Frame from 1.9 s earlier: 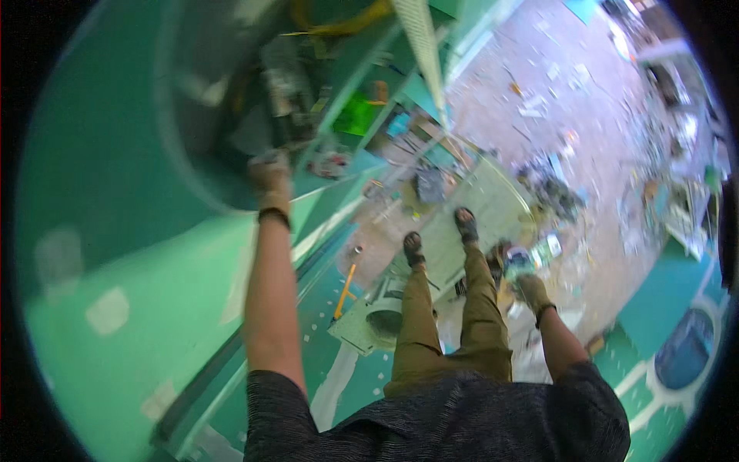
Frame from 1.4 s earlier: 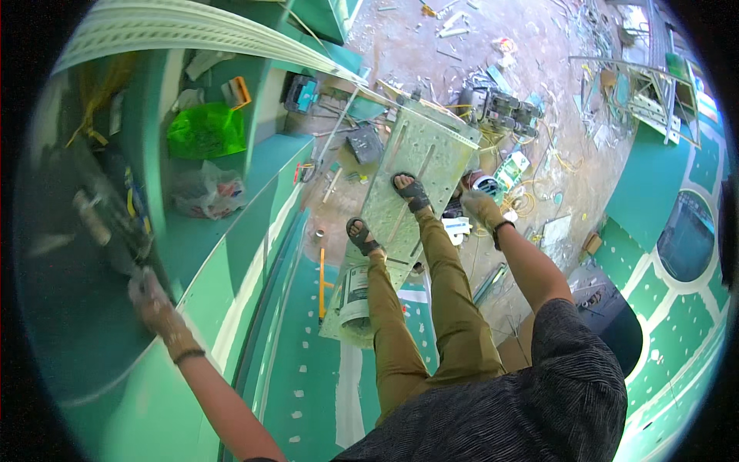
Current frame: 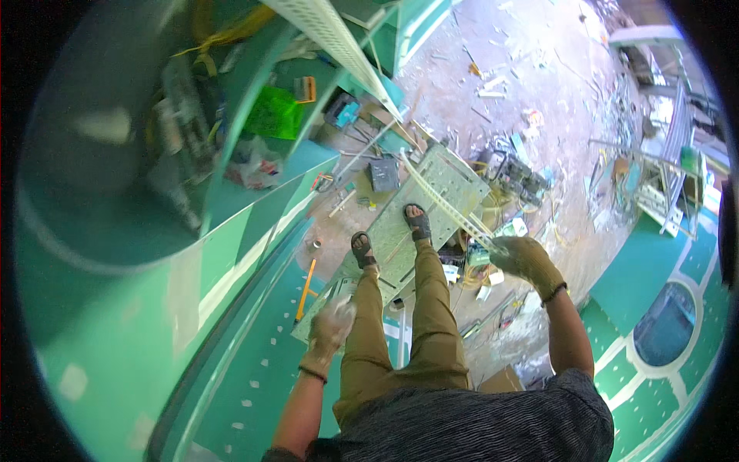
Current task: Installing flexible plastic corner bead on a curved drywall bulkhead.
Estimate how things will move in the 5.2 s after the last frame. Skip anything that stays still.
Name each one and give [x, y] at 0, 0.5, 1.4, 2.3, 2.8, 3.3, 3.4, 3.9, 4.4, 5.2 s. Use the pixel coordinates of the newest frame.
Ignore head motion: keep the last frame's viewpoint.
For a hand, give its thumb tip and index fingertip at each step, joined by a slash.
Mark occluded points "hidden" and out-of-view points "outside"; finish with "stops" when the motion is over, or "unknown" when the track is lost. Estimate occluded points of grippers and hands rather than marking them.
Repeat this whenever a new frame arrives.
white perforated flexible corner bead strip: [468, 225] [502, 393] outside outside outside [187, 461] [185, 460] outside [196, 459] [168, 413]
left hand: [353, 311]/[344, 294] [396, 350]/[404, 318] outside outside outside outside outside outside outside [342, 440]/[340, 437]
right hand: [493, 255]/[494, 242] [557, 443]/[555, 417] unknown

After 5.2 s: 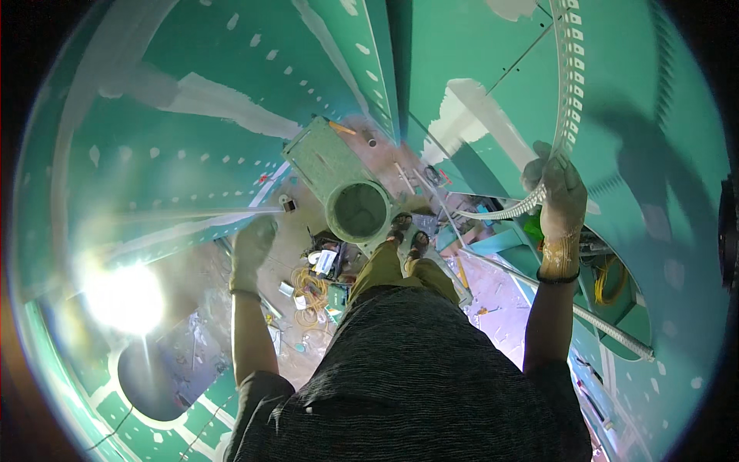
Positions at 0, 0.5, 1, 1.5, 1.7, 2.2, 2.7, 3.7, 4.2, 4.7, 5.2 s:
white perforated flexible corner bead strip: [554, 167] [580, 158] [608, 125] [618, 144] [607, 140] [600, 142] [593, 143] outside outside outside outside
left hand: [269, 226]/[270, 219] [319, 317]/[321, 314] [319, 306]/[321, 302] [300, 289]/[305, 289] [296, 296]/[300, 295] [304, 306]/[307, 303] [305, 298]/[307, 296] [248, 102]/[254, 98] [201, 55]/[205, 49] [208, 54]/[212, 44] [208, 34]/[214, 24]
right hand: [548, 161]/[533, 149] [580, 136]/[567, 123] [598, 128]/[597, 112] [620, 137]/[620, 119] [612, 131]/[607, 115] [602, 141]/[599, 123] [589, 147]/[588, 133] outside unknown

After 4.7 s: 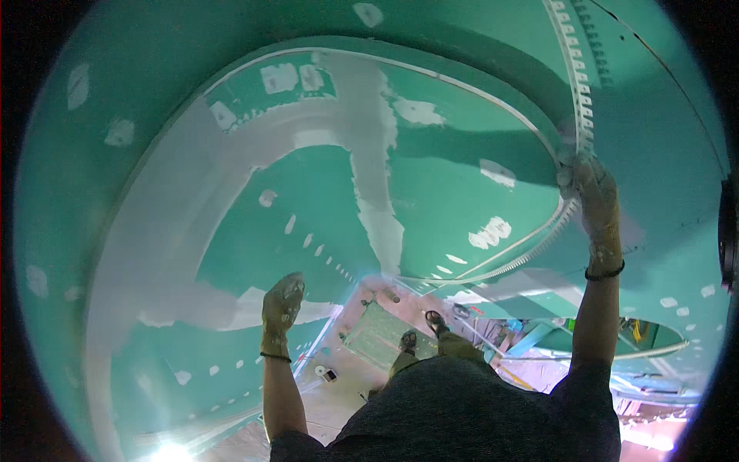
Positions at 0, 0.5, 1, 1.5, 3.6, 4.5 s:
white perforated flexible corner bead strip: [580, 179] [575, 174] [572, 165] [574, 153] [571, 142] [537, 181]
left hand: [299, 289]/[296, 275] [315, 277]/[313, 260] [414, 212]/[410, 178] [473, 121]/[487, 79] [216, 32]/[227, 1] [200, 6]/outside
right hand: [575, 164]/[567, 160] [575, 159]/[557, 157] [569, 156]/[550, 157] [569, 171]/[561, 171] [588, 216]/[584, 204] [569, 250]/[562, 249]

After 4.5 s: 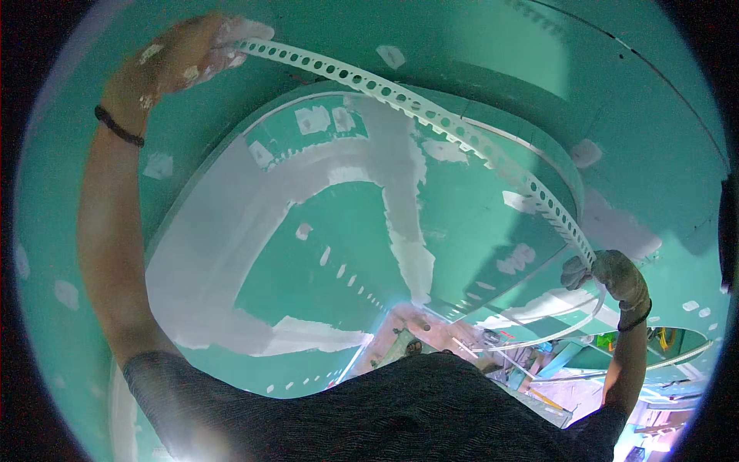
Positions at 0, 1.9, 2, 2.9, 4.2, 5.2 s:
white perforated flexible corner bead strip: [552, 210] [568, 160] [567, 160] [571, 145] [566, 160] [571, 169]
left hand: [234, 52]/[262, 28] [285, 110]/[286, 99] [285, 109]/[287, 99] [283, 110]/[293, 91] [299, 101]/[304, 89] [322, 99]/[327, 85]
right hand: [590, 269]/[583, 268] [598, 192]/[594, 200] [597, 192]/[594, 199] [599, 185]/[594, 186] [598, 193]/[598, 201] [598, 203]/[596, 213]

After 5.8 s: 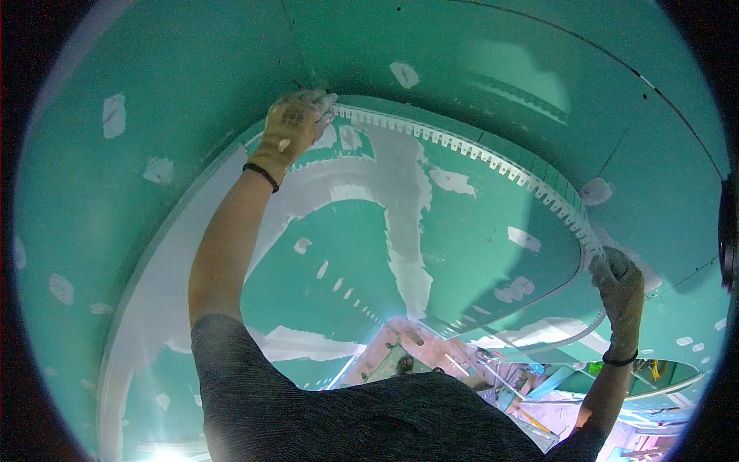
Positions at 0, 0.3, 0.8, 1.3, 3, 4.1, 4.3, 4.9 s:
white perforated flexible corner bead strip: [574, 219] [572, 237] [556, 261] [502, 308] [553, 357] [587, 353] [598, 335] [585, 290]
left hand: [327, 114]/[329, 97] [318, 113]/[328, 91] [284, 115]/[288, 92] outside [454, 325]/[454, 302] [518, 340]/[532, 320] [531, 328]/[545, 302] [491, 295]/[498, 272]
right hand: [598, 263]/[597, 257] [594, 280]/[595, 276] [580, 306]/[582, 300] [501, 359]/[501, 341] [593, 371]/[592, 356] [603, 371]/[586, 375] [614, 365]/[622, 355] [613, 312]/[621, 295]

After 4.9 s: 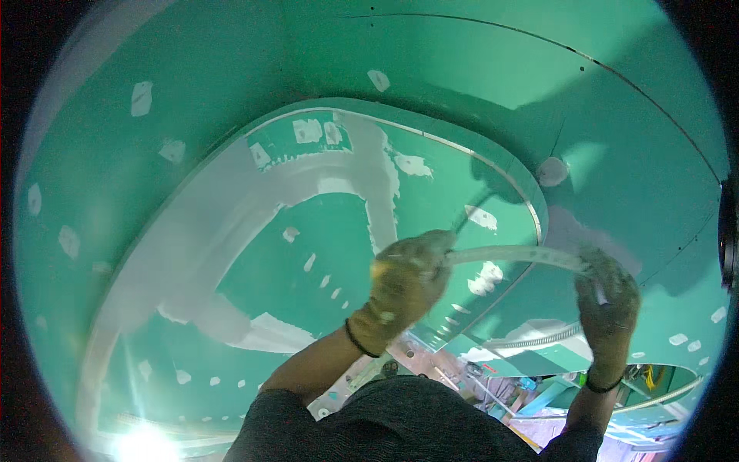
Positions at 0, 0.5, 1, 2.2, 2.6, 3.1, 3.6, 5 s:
white perforated flexible corner bead strip: [543, 255] [562, 264] [548, 243] [544, 180] [538, 162] [491, 135] [472, 147] [449, 178]
left hand: [445, 261]/[450, 235] [400, 265]/[401, 247] [508, 244]/[501, 239] [400, 139]/[387, 112] [280, 129]/[283, 112] [284, 109]/[291, 112] [287, 107]/[294, 112] [282, 93]/[277, 102]
right hand: [581, 284]/[586, 262] [634, 299]/[647, 270] [551, 271]/[561, 239] [581, 237]/[585, 201] [584, 204]/[584, 198] [543, 174]/[542, 173] [527, 187]/[533, 184] [477, 218]/[479, 216]

